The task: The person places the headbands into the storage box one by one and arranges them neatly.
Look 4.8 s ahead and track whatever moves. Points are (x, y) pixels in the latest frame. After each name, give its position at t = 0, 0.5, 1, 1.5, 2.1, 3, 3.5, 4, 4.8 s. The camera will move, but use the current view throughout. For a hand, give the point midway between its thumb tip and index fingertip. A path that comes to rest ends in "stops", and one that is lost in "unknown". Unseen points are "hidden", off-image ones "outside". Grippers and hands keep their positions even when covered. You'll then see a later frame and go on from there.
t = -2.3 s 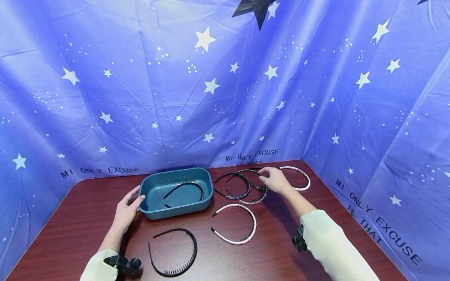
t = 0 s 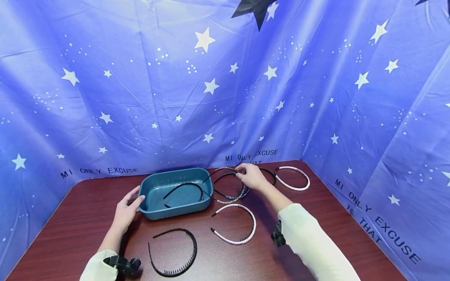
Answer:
thin dark patterned headband: (225, 185) (220, 185) (216, 184) (212, 183) (209, 184) (201, 185) (196, 185) (193, 184) (191, 182)
right hand: (239, 173) (234, 172) (230, 171) (227, 170) (223, 171) (216, 171) (211, 172) (208, 171) (206, 169)

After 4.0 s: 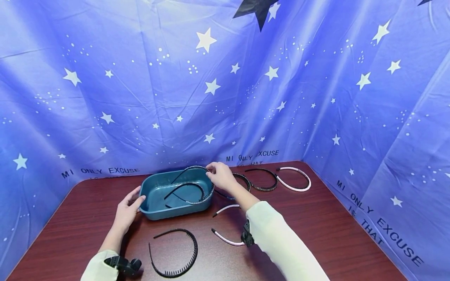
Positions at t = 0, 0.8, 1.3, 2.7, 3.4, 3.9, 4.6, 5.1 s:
thin dark patterned headband: (193, 184) (192, 183) (189, 186) (185, 191) (186, 192) (186, 192) (189, 194) (189, 194)
right hand: (209, 171) (207, 170) (203, 173) (200, 180) (201, 180) (200, 180) (201, 181) (209, 181)

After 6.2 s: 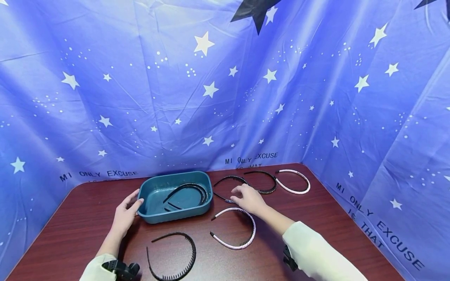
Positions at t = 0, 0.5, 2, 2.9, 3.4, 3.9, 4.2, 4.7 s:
white headband with black teeth: (234, 228) (234, 228) (234, 228) (237, 226) (239, 222) (241, 214) (242, 210) (242, 202)
right hand: (234, 197) (245, 206) (251, 218) (254, 214) (256, 209) (260, 203) (261, 199) (262, 193)

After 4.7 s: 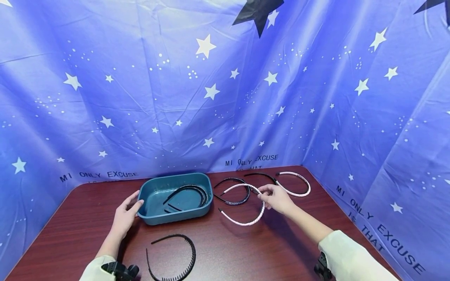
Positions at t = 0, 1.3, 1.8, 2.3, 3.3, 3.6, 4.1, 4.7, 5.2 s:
white headband with black teeth: (243, 204) (236, 199) (234, 198) (231, 197) (224, 195) (222, 194) (217, 195) (211, 194) (207, 193)
right hand: (262, 195) (256, 189) (253, 189) (250, 189) (242, 186) (240, 186) (234, 187) (229, 184) (225, 183)

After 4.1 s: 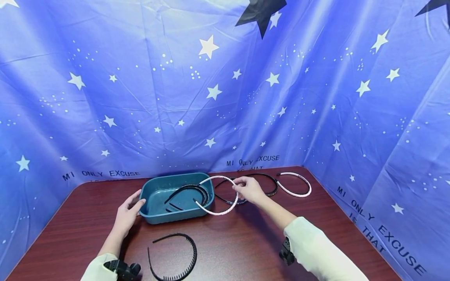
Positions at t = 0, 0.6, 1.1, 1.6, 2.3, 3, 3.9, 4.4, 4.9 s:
white headband with black teeth: (218, 195) (213, 193) (209, 192) (205, 191) (201, 191) (195, 191) (189, 190) (190, 190) (187, 192)
right hand: (236, 186) (231, 184) (227, 183) (223, 183) (219, 182) (213, 183) (208, 181) (208, 180) (204, 182)

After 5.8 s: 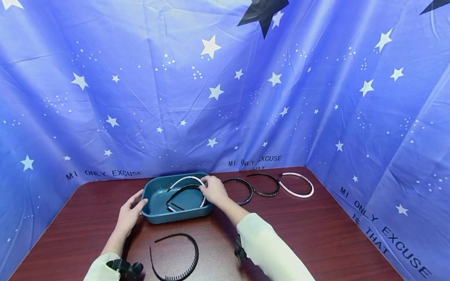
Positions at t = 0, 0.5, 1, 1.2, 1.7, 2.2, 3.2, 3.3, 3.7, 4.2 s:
right hand: (203, 184) (204, 184) (206, 184) (206, 184) (206, 184) (204, 185) (212, 191) (213, 192) (216, 197) (217, 205)

